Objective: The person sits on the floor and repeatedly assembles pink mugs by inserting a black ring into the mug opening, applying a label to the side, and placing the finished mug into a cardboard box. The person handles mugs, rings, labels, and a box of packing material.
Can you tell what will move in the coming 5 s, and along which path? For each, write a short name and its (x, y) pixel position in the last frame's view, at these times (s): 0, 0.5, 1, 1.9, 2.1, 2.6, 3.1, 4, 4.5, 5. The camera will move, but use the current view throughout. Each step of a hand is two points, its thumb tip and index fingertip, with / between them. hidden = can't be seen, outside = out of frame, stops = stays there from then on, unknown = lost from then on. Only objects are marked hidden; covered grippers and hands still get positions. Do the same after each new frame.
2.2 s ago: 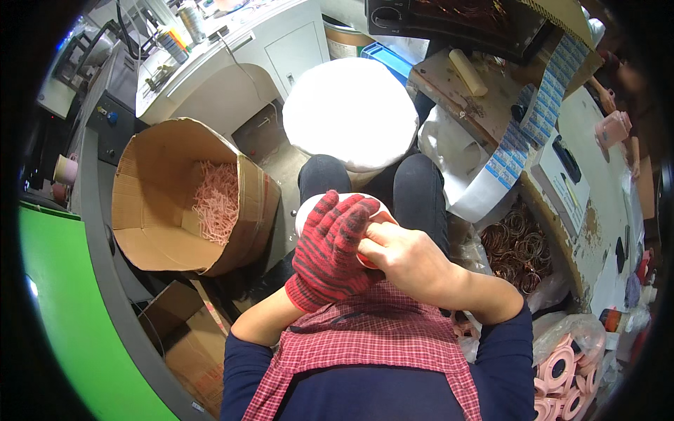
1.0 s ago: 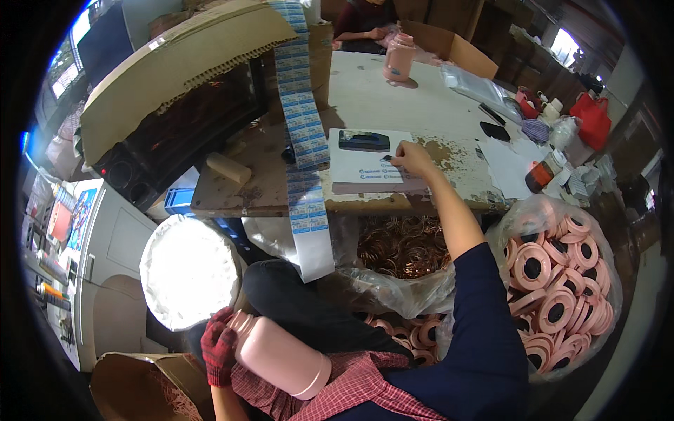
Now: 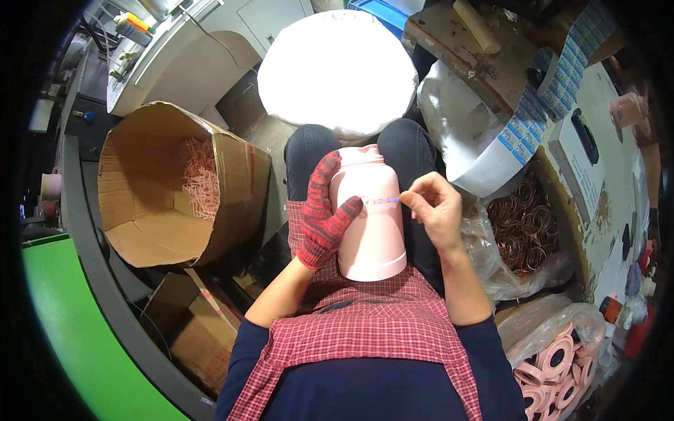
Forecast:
pink plastic jug: (369, 216) (368, 217) (371, 221) (365, 230) (383, 209) (378, 208) (369, 206) (356, 201) (330, 223) (374, 214)
clear logo sticker: (381, 200) (367, 197) (373, 192) (331, 218) hidden hidden hidden hidden hidden hidden
blue and white label: hidden hidden hidden hidden hidden (525, 139) (387, 239) (356, 228) (334, 250) (381, 215)
pale utility knife: hidden hidden hidden (577, 174) (576, 206) stops
left hand: (356, 203)/(333, 161) (348, 198)/(335, 163) (372, 190)/(346, 154) (348, 173)/(364, 155) (345, 162)/(353, 135) (356, 181)/(368, 171) (351, 231)/(340, 195) (313, 155)/(311, 128) (322, 154)/(328, 139) (313, 171)/(326, 154)
right hand: (403, 194)/(412, 194) (386, 190)/(396, 192) (393, 183)/(404, 188) (569, 164)/(580, 159) (522, 161)/(537, 151) (522, 164)/(527, 164) (396, 232)/(396, 228) (459, 250)/(462, 248) (459, 294)/(464, 295) (472, 276)/(476, 275)

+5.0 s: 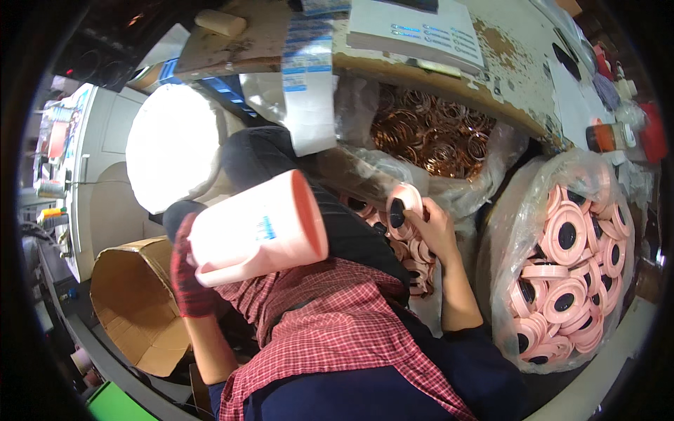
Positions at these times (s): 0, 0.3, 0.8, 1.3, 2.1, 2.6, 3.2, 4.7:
pink plastic jug: (258, 232) (255, 217) (228, 254) (210, 242) (186, 227) (214, 236) (213, 234) (233, 254)
pink base cap with black center: (403, 210) (278, 170) (247, 239) (212, 228) hidden hidden hidden hidden
blue and white label: (264, 228) (254, 205) (228, 227) (198, 223) hidden hidden hidden hidden
left hand: (183, 239)/(193, 216) (195, 248)/(204, 229) (197, 247)/(206, 234) (193, 237)/(200, 227) (195, 255)/(194, 234) (237, 250)/(232, 235) (236, 244)/(212, 226) (245, 291)/(208, 265)
right hand: (407, 215)/(414, 210) (294, 214)/(290, 192) (286, 286)/(209, 237) (255, 267)/(174, 233) outside outside (165, 17)/(163, 18) (258, 254)/(237, 222)

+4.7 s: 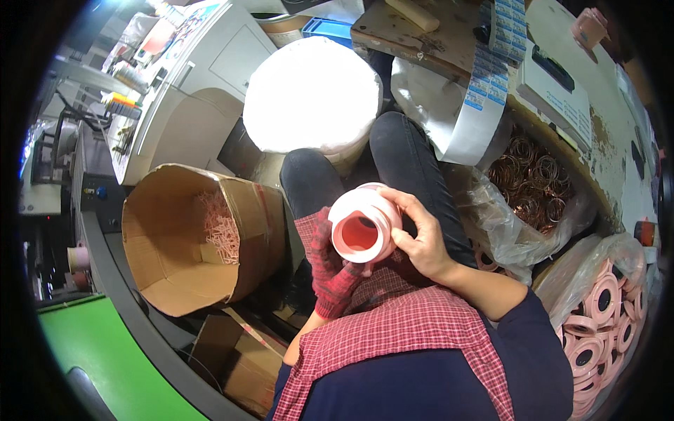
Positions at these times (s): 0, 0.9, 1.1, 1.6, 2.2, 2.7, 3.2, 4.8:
pink plastic jug: (365, 222) (370, 232) (364, 225) (623, 192) hidden hidden hidden hidden
small plastic bag of pink caps: (502, 274) (502, 274) (502, 274) (502, 274) (479, 282) (468, 282) (546, 311) (520, 276)
left hand: (361, 262)/(327, 223) (347, 210)/(354, 203) (302, 180)/(328, 176) (344, 180)/(351, 173) (334, 159)/(339, 157) (360, 177)/(363, 170) (488, 247)/(515, 234) (472, 255)/(473, 238)
right hand: (393, 230)/(385, 193) (391, 247)/(389, 209) (374, 252)/(391, 176) (623, 180)/(641, 209) (453, 274)/(455, 271) (434, 293)/(436, 288) (508, 272)/(513, 260) (490, 241)/(493, 237)

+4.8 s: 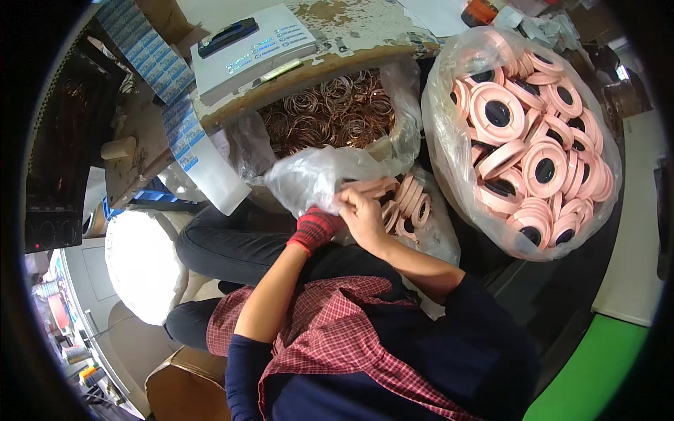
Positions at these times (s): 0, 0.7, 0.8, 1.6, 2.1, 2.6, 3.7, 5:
pink plastic jug: hidden hidden hidden hidden hidden (439, 399) (439, 387) (166, 410)
small plastic bag of pink caps: (384, 205) (383, 217) (380, 219) (396, 224) (394, 215) hidden hidden hidden
left hand: (348, 223)/(339, 208) (320, 217)/(311, 209) (324, 215)/(318, 203) (318, 235)/(320, 230) (165, 302)/(159, 291) (335, 410)/(332, 415) (437, 365)/(437, 371) (228, 366)/(216, 358)
right hand: (338, 205)/(337, 201) (396, 170)/(396, 171) (396, 167)/(393, 170) (374, 279)/(372, 272) (355, 222)/(356, 215) (276, 217)/(281, 221) (252, 181)/(257, 191) (222, 363)/(227, 363)

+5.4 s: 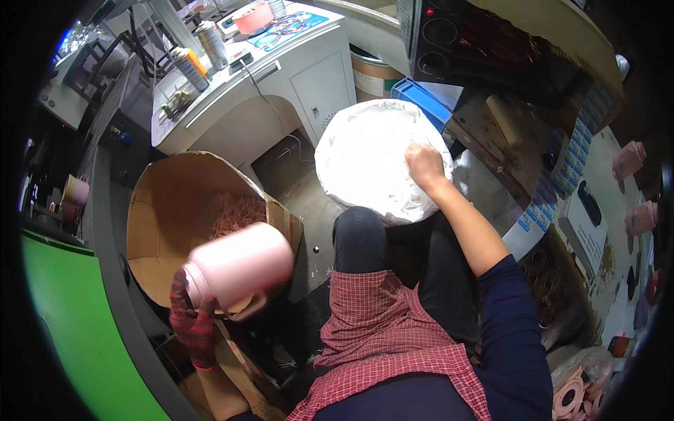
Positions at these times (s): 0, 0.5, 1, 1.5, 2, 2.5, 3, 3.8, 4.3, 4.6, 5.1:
pink plastic jug: (240, 268) (307, 312) (409, 319) (441, 320) (491, 329) (454, 306) (445, 301) (431, 296) (423, 289) (426, 289) (439, 290)
clear logo sticker: hidden hidden hidden hidden hidden hidden hidden (425, 280) (416, 277) (415, 275) (414, 271)
white plastic ring: hidden (416, 254) (420, 312) hidden hidden hidden hidden hidden hidden hidden hidden
pale utility knife: (579, 266) (579, 266) (579, 266) (579, 266) (579, 266) (567, 258) hidden hidden hidden hidden hidden
left hand: (209, 299)/(183, 272) (308, 305)/(296, 286) (425, 318)/(418, 269) (428, 320)/(435, 278) (388, 341)/(424, 249) (404, 242)/(402, 242) (401, 238)/(395, 239) (400, 279)/(388, 247) (393, 276)/(389, 250) (390, 273)/(387, 249) (395, 265)/(388, 242)
right hand: (409, 160)/(411, 159) (424, 245)/(430, 239) (442, 319)/(425, 313) (422, 317)/(419, 310) (449, 285)/(437, 247) (567, 260)/(572, 257) (594, 256)/(596, 262) (443, 276)/(447, 276) (430, 270)/(435, 271) (429, 269)/(435, 269) (431, 254)/(446, 251)

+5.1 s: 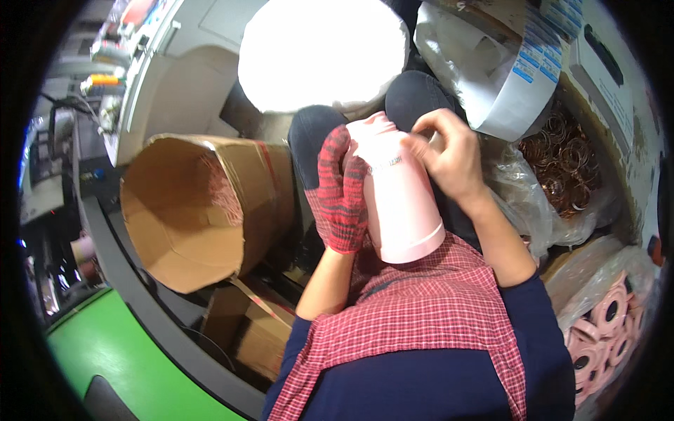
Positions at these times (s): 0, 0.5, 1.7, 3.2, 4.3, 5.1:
pink plastic jug: (396, 192) (391, 202) (392, 179) (353, 200) (362, 167) (328, 146)
pink base cap with black center: hidden hidden hidden hidden (439, 148) (413, 122)
clear logo sticker: (385, 164) (364, 178) hidden hidden hidden hidden
blue and white label: hidden hidden (458, 194) (372, 230) (385, 165) (374, 152)
pale utility knife: hidden (605, 79) (615, 109) stops
left hand: (359, 162)/(343, 137) (364, 134)/(361, 112) (342, 188)/(333, 156) (306, 145)/(309, 120) (279, 186)/(282, 164) (263, 167)/(254, 153)
right hand: (398, 136)/(421, 128) (590, 68)/(602, 64) (470, 189)/(472, 180) (485, 247)/(497, 229) (445, 200)/(453, 181) (408, 155)/(392, 69)

